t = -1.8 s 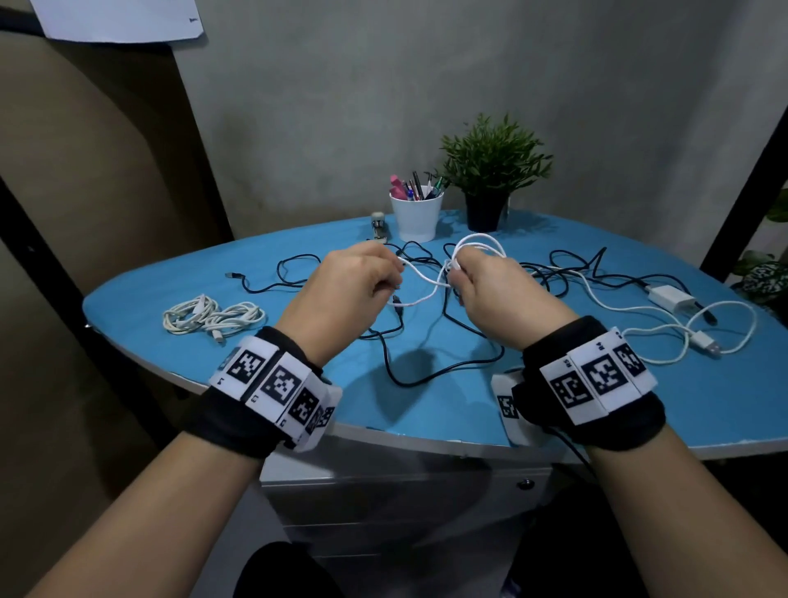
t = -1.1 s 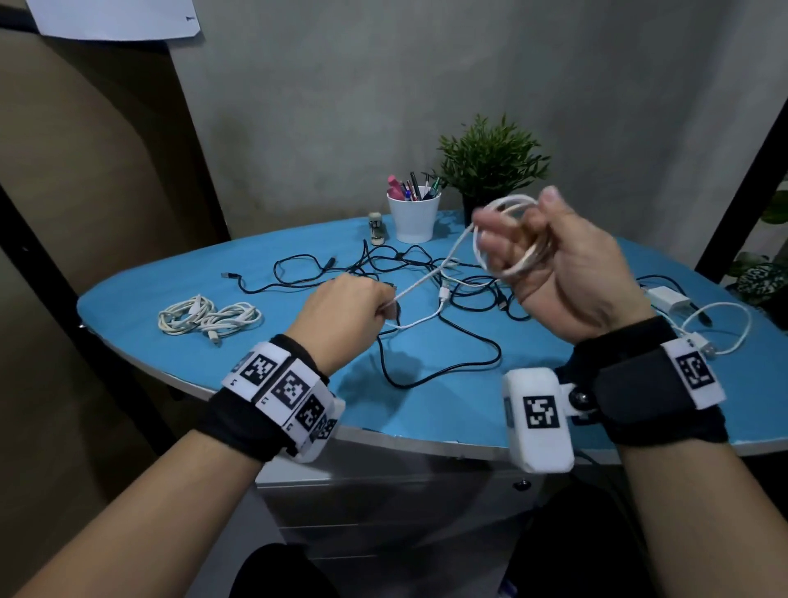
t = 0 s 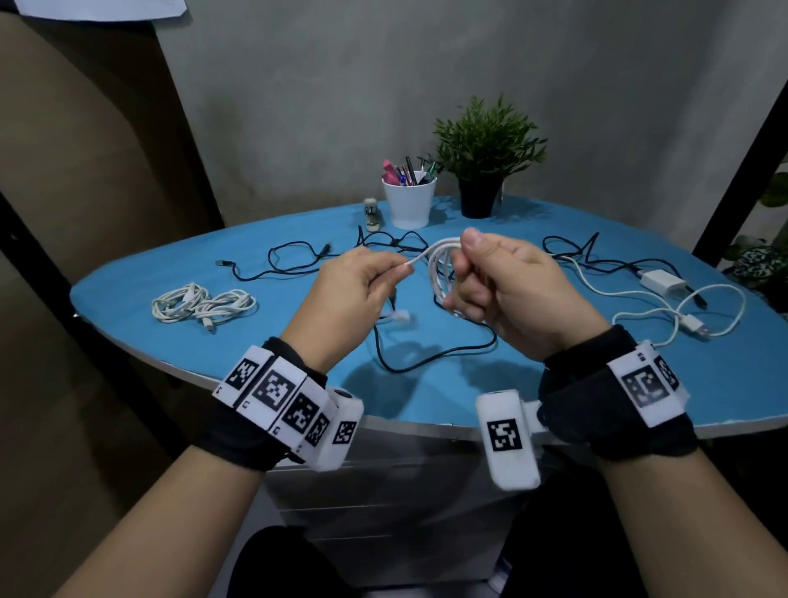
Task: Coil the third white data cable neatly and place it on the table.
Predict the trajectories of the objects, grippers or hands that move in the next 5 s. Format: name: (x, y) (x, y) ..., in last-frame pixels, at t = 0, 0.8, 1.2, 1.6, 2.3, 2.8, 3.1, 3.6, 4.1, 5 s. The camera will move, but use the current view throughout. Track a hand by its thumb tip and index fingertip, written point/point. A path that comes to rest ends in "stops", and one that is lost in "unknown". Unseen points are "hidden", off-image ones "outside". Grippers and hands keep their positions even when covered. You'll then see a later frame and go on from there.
white data cable: (443, 268) (426, 284) (417, 297) (417, 307) (403, 339) (411, 330) (415, 329) (414, 350) (418, 339) (417, 334)
left hand: (405, 264)/(415, 264) (391, 296)/(396, 305) (409, 284)/(416, 301) (407, 275)/(389, 304) (384, 293)/(390, 296) (405, 310)/(408, 298) (400, 306)/(416, 319) (418, 348)/(407, 353) (407, 335)/(387, 336) (409, 329)/(407, 345)
right hand: (460, 230)/(459, 269) (417, 294)/(428, 318) (416, 281)/(412, 304) (422, 286)/(405, 277) (415, 318)/(404, 321) (420, 309)/(405, 306) (424, 306)/(411, 293) (418, 318)/(399, 311) (428, 311)/(411, 309) (422, 309)/(409, 289)

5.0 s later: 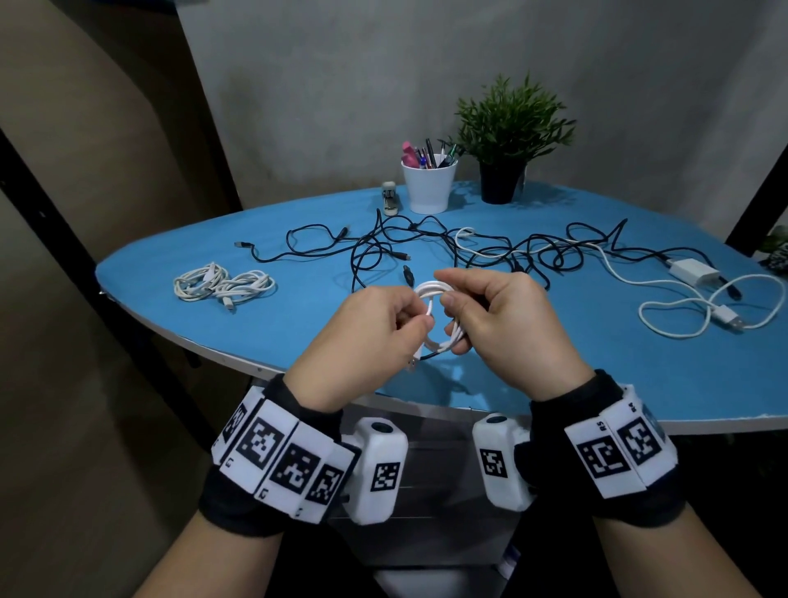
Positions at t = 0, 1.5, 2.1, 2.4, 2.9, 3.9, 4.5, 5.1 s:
white data cable: (438, 317) (441, 300) (439, 299) (433, 292) (421, 288) (412, 288) (431, 289) (428, 293)
left hand: (430, 311)/(428, 328) (434, 291)/(434, 283) (448, 332)/(437, 321) (422, 284)/(431, 279) (399, 255)/(421, 268) (404, 250)/(398, 269) (421, 258)/(419, 282) (418, 256)/(423, 268)
right hand: (444, 291)/(431, 271) (454, 275)/(443, 260) (459, 282)/(447, 272) (455, 294)/(451, 280) (461, 305)/(440, 275) (447, 302)/(439, 287) (448, 279)/(445, 268) (443, 293)/(438, 271)

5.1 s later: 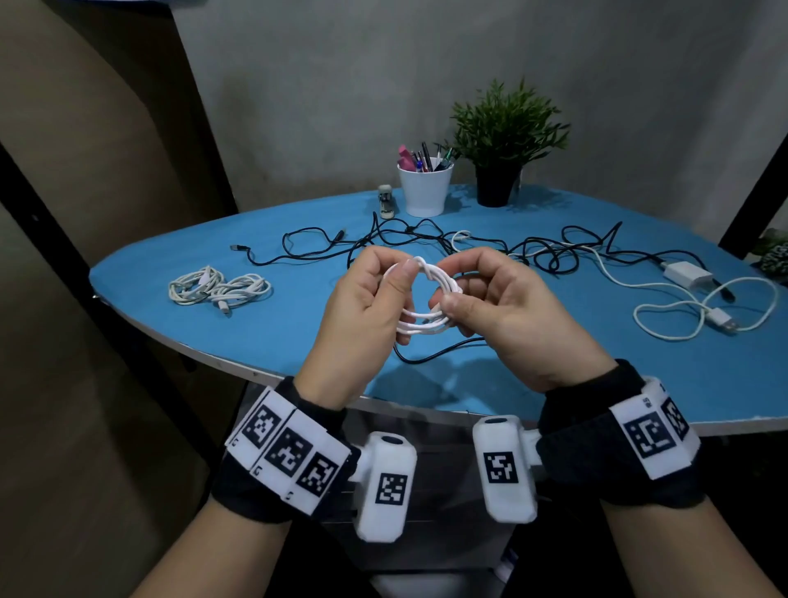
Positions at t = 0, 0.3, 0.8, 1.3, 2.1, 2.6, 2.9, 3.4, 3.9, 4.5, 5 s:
white data cable: (425, 297) (432, 295) (431, 294) (434, 295) (423, 286) (418, 286) (417, 281) (423, 291) (418, 304) (415, 306) (410, 304)
left hand: (414, 261)/(419, 272) (420, 297)/(421, 271) (439, 319)/(424, 272) (441, 321)/(452, 289) (423, 300)/(428, 270) (419, 292)/(427, 262) (422, 284)/(420, 263) (413, 263)/(432, 256) (420, 276)/(433, 277) (422, 263)/(423, 271) (428, 280)/(424, 282)
right hand: (439, 298)/(435, 276) (455, 289)/(459, 263) (454, 281)/(463, 266) (451, 288)/(452, 279) (432, 304)/(431, 290) (423, 310)/(439, 313) (446, 299)/(433, 284) (438, 288)/(438, 269) (433, 292)/(447, 276) (436, 285)/(440, 286) (451, 287)/(443, 281)

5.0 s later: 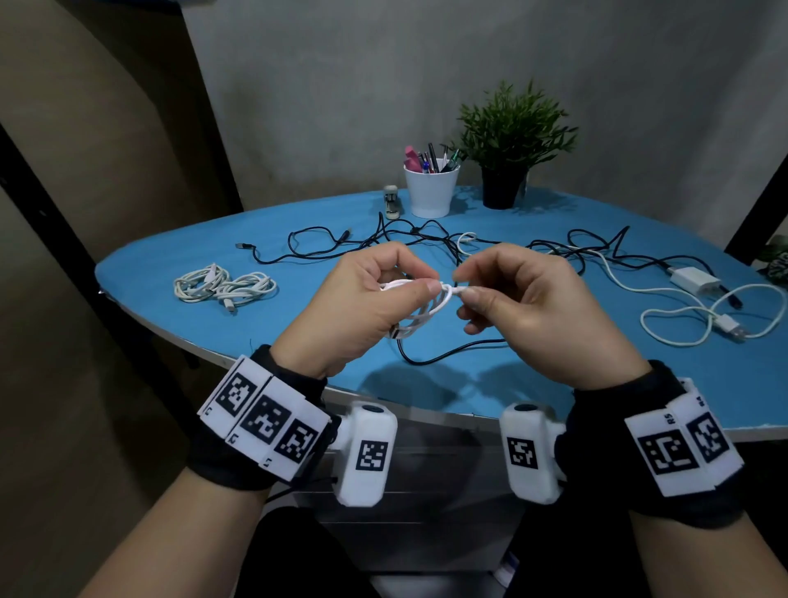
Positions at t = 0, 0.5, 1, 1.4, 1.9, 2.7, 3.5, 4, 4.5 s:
white data cable: (419, 306) (421, 304) (427, 316) (429, 300) (437, 294) (449, 285) (444, 286) (434, 284) (440, 296)
left hand: (437, 281)/(433, 284) (428, 298)/(411, 268) (426, 288)/(424, 272) (427, 273)/(417, 273) (429, 255)/(422, 250) (432, 289)/(448, 287) (441, 298)/(427, 283) (432, 288)/(416, 275) (440, 323)/(438, 309)
right hand: (460, 289)/(452, 283) (448, 294)/(443, 296) (444, 299)/(441, 307) (447, 295)/(432, 287) (446, 290)/(431, 273) (463, 279)/(455, 256) (458, 275)/(450, 267) (450, 281)/(441, 267) (456, 282)/(447, 262)

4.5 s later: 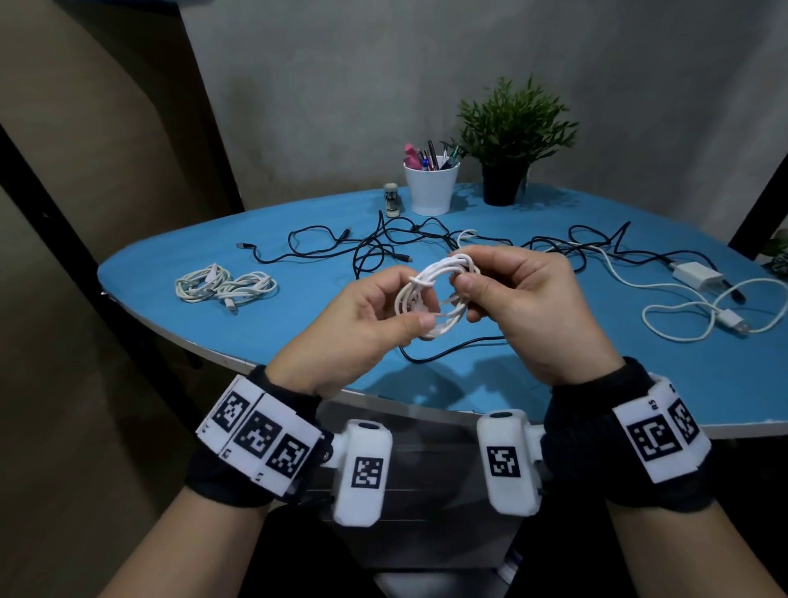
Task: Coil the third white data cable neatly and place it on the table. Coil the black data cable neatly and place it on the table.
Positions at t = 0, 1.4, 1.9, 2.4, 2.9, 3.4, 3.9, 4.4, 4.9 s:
white data cable: (437, 293) (448, 285) (390, 289) (282, 281) (279, 306) (282, 300) stops
black data cable: (446, 351) (446, 351) (446, 351) (446, 351) (386, 317) (411, 252) (432, 287) (437, 300) (466, 316)
left hand: (439, 321)/(437, 306) (430, 296)/(431, 315) (371, 287)/(371, 277) (284, 296)/(277, 277) (280, 310)/(274, 305) (300, 267)/(287, 261) (408, 279)/(423, 225) (425, 302)/(433, 293) (409, 287)/(418, 267)
right hand: (454, 279)/(445, 259) (470, 259)/(469, 240) (419, 274)/(419, 263) (347, 280)/(342, 273) (399, 312)/(400, 308) (416, 209)/(417, 225) (426, 316)/(436, 299) (443, 301)/(435, 291) (471, 299)/(468, 291)

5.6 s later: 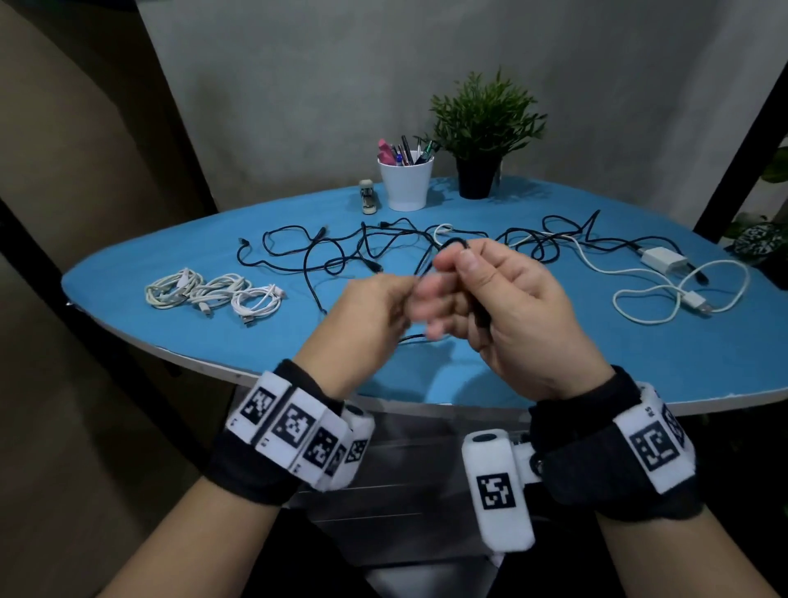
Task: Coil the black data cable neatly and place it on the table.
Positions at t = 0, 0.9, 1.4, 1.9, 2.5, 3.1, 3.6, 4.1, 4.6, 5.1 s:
black data cable: (437, 277) (440, 287) (474, 281) (430, 244) (421, 203) (403, 192) (439, 170) (427, 166) (421, 251) (387, 270)
left hand: (405, 303)/(429, 300) (411, 280)/(422, 289) (412, 334)/(411, 350) (423, 230)/(425, 225) (398, 274)/(399, 286) (383, 172)/(389, 186) (424, 239)/(422, 242) (396, 235)/(406, 244) (390, 240)/(396, 213) (360, 236)/(394, 262)
right hand: (455, 255)/(436, 270) (447, 270)/(446, 311) (508, 222)/(486, 218) (434, 250)/(436, 292) (433, 120)/(414, 137) (403, 168)/(409, 211) (451, 129)/(422, 142) (454, 137)/(428, 154) (437, 228)/(426, 243) (414, 267)/(402, 261)

